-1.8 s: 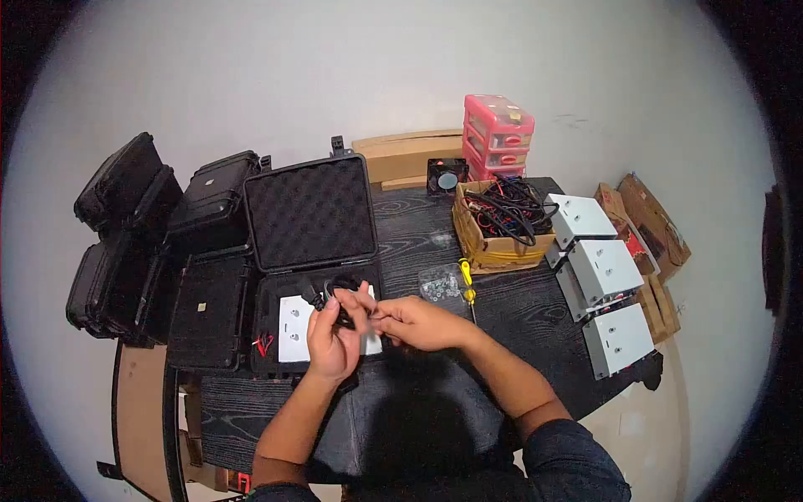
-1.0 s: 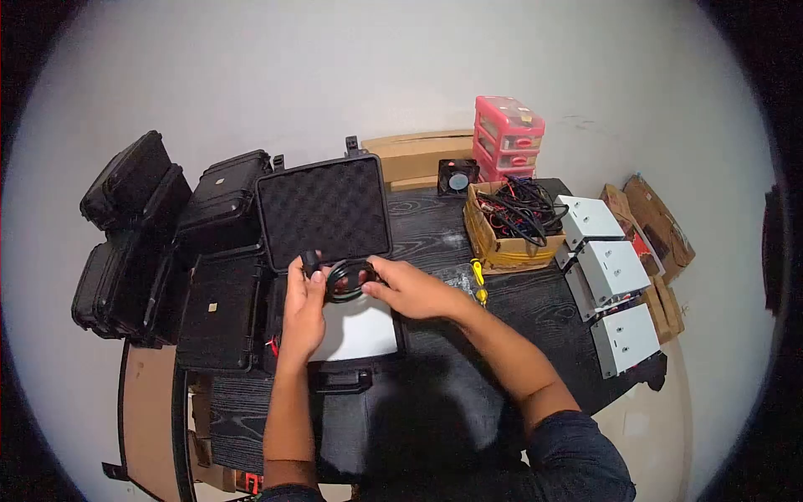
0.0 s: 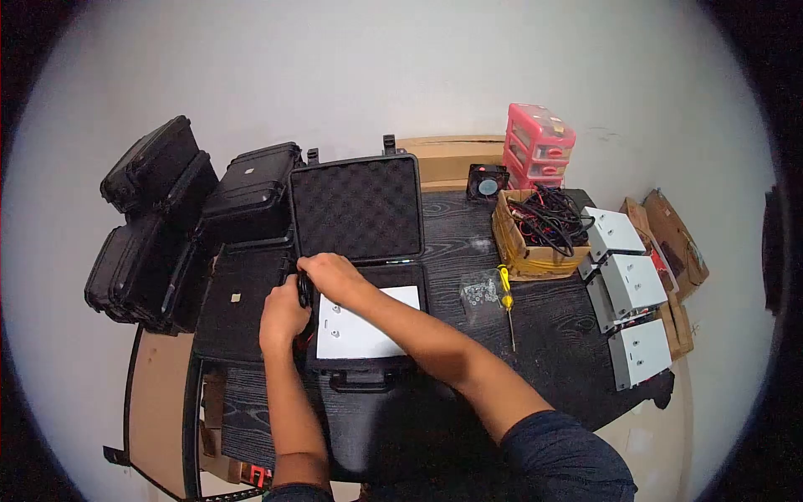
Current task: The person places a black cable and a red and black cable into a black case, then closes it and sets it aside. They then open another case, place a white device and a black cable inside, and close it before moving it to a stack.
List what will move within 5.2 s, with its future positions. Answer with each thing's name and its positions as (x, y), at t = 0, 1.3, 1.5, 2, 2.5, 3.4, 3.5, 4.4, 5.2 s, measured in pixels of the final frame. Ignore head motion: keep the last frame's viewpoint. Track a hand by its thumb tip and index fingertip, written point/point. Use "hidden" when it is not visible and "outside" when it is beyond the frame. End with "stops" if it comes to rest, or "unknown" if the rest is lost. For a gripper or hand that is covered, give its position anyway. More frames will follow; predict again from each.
coiled black power cable: (302, 289) (313, 295) (314, 299) (317, 299) (307, 297) (310, 297) (312, 291) hidden (312, 302)
red and black cable: hidden hidden hidden hidden hidden (540, 221) (541, 222) (546, 209) (512, 211)
left hand: (308, 310)/(293, 279) (309, 291)/(312, 280) (310, 291)/(313, 280) (314, 279)/(316, 275) (305, 306)/(295, 291) (307, 305)/(299, 295) (309, 302)/(300, 292) (365, 310)/(355, 294) (410, 320)/(397, 278)
right hand: (311, 270)/(306, 267) (351, 278)/(349, 275) (353, 280)/(346, 275) (343, 294)/(332, 275) (342, 295)/(334, 281) (546, 246)/(548, 224) (549, 250)/(548, 227) (564, 232)/(561, 215) (541, 234)/(532, 216)

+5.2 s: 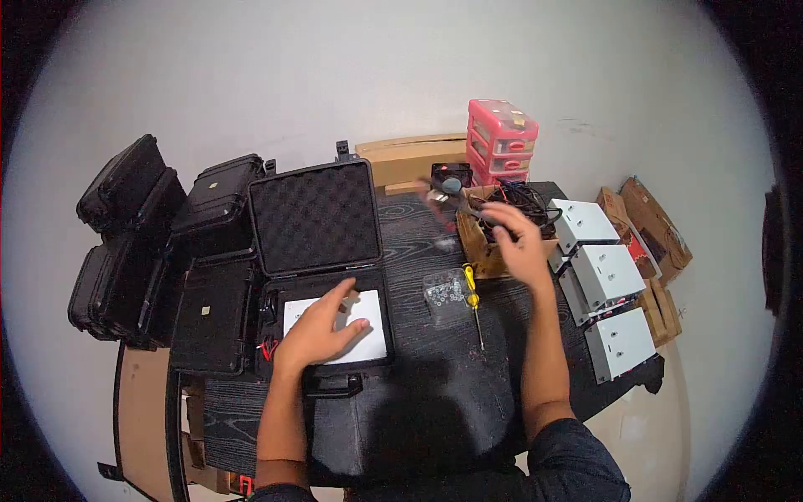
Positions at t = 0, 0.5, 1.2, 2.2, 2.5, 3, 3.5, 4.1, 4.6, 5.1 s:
red and black cable: (467, 208) (370, 279) (316, 285) (321, 281) (321, 282) (308, 284) (325, 280) (325, 280) (325, 280) hidden
black cable with blue and red wires: hidden hidden hidden hidden hidden hidden hidden (529, 200) (518, 140) (391, 255)
left hand: (366, 324)/(352, 283) (335, 297)/(329, 271) (291, 301)/(289, 285) (302, 300)/(298, 290) (294, 297)/(297, 287) (292, 297)/(291, 279) (303, 303)/(298, 287) (308, 302)/(296, 288) (319, 304)/(309, 282) (358, 298)/(346, 261)
right hand: (498, 230)/(487, 213) (416, 281)/(399, 272) (353, 279)/(342, 275) (362, 281)/(356, 276) (350, 290)/(350, 283) (327, 283)/(324, 281) (367, 256)/(363, 247) (535, 200)/(532, 193) (545, 167)/(540, 154) (431, 267)/(425, 250)

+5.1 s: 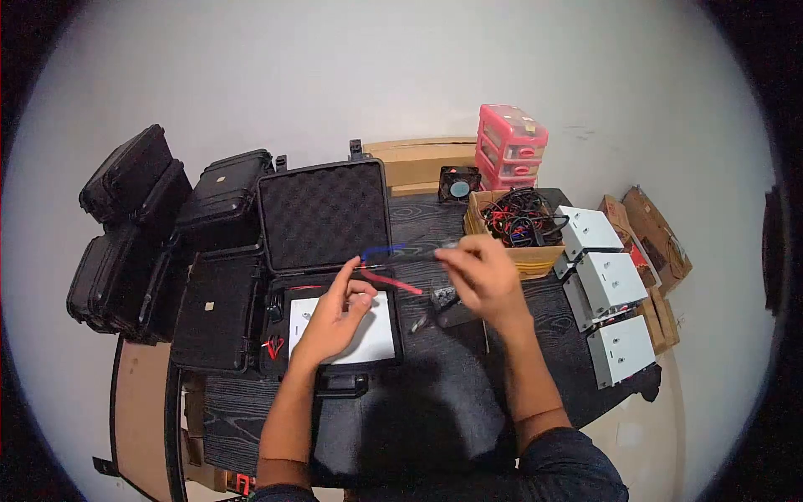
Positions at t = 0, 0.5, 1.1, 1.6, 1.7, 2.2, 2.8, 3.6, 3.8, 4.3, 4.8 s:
black cable with blue and red wires: (408, 256) (393, 282) (402, 317) (404, 325) (406, 322) (396, 300) (377, 304) (318, 284) (318, 286) (318, 286) (328, 275)
left hand: (371, 298)/(358, 261) (357, 285)/(368, 277) (371, 303)/(377, 301) (379, 320)/(388, 314) (381, 322)/(390, 315) (363, 297)/(371, 285) (358, 307)/(364, 297) (297, 290)/(304, 277) (293, 293)/(302, 279) (287, 293)/(294, 284) (286, 294)/(292, 283)
right hand: (447, 269)/(443, 252) (433, 287)/(429, 272) (432, 338)/(426, 327) (426, 349)/(446, 335) (432, 347)/(448, 331) (426, 318)/(419, 297) (404, 325)/(382, 297) (338, 288)/(327, 281) (340, 290)/(330, 281) (348, 290)/(336, 283) (366, 283)/(361, 269)

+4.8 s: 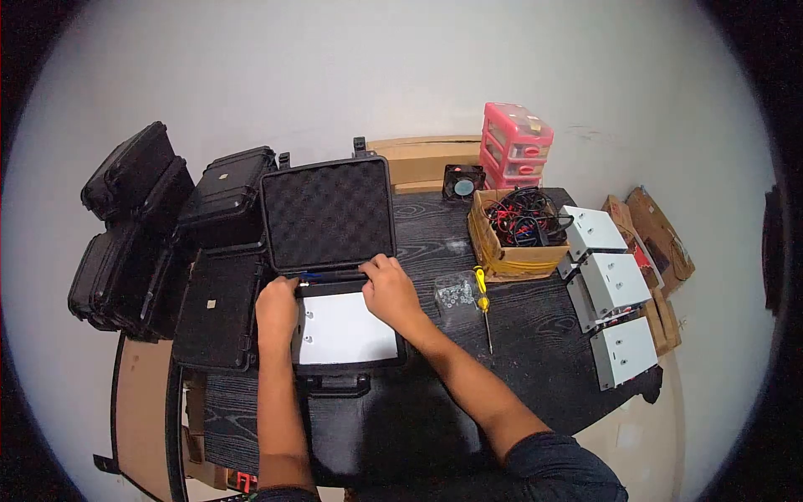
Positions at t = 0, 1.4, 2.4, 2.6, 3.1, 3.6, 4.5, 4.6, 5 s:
left hand: (288, 292)/(294, 281) (304, 298)/(297, 269) (302, 299)/(298, 272) (302, 297)/(298, 270) (299, 295)/(302, 278) (297, 296)/(301, 276) (267, 299)/(273, 280) (265, 304)/(269, 289) (273, 311)/(267, 296)
right hand: (370, 282)/(364, 268) (364, 284)/(365, 275) (346, 282)/(336, 269) (343, 287)/(331, 277) (345, 285)/(336, 277) (347, 289)/(346, 285) (355, 270)/(351, 262) (370, 257)/(369, 241) (383, 250)/(405, 215)

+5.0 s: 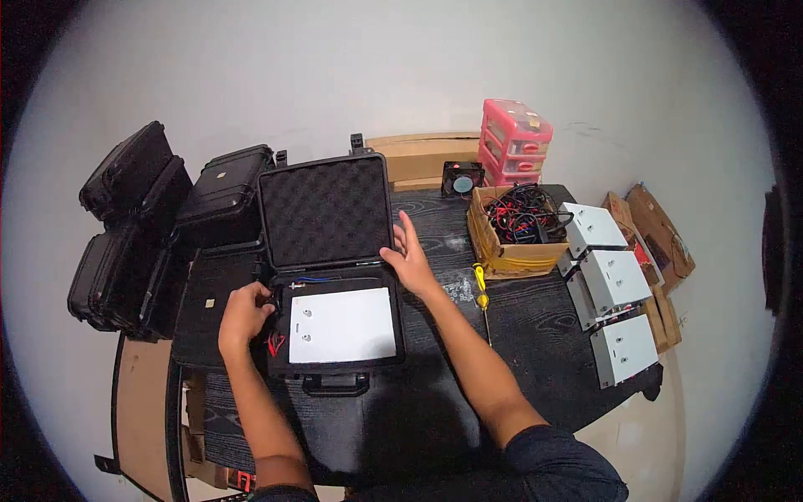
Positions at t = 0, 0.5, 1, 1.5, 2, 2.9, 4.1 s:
black hard case: (330, 260) (330, 260) (330, 262) (330, 262) (325, 279) (329, 315) (328, 316)
left hand: (271, 310)/(265, 294) (264, 324)/(251, 306) (284, 342)/(256, 329) (281, 342)/(256, 330) (278, 327)/(265, 333) (301, 320)/(273, 290) (297, 360)/(285, 341)
right hand: (382, 248)/(403, 212) (385, 245)/(396, 214) (385, 245)/(394, 212) (385, 245)/(393, 212) (383, 251)/(386, 218) (399, 374)/(357, 328) (380, 382)/(359, 332)

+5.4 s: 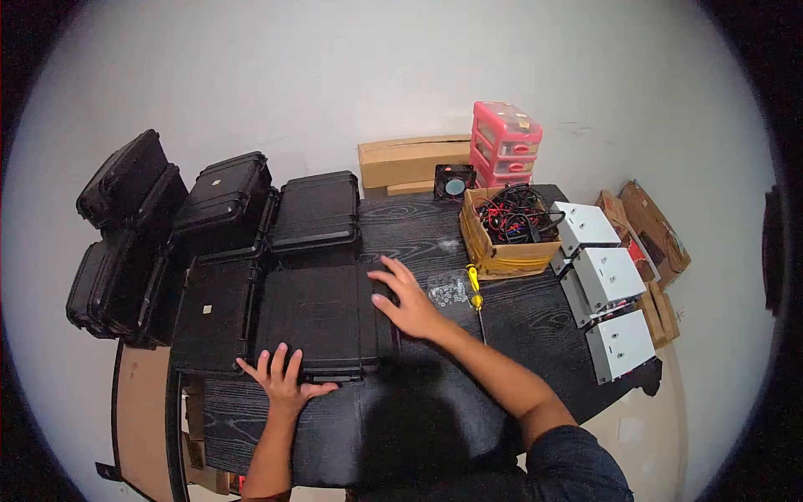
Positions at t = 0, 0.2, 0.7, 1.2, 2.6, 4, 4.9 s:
black hard case: (320, 319) (325, 318) (337, 338) (367, 352) (342, 181) (306, 186) (305, 186)
left hand: (336, 386)/(300, 352) (352, 392)/(324, 356) (329, 404)/(285, 344) (307, 364)/(308, 346) (303, 183)/(306, 178) (286, 196)/(258, 176) (399, 329)/(385, 302)
right hand: (374, 300)/(373, 273) (353, 285)/(352, 258) (392, 326)/(403, 300) (430, 393)/(436, 360) (369, 201)/(375, 170) (320, 199)/(341, 173) (395, 383)/(384, 368)

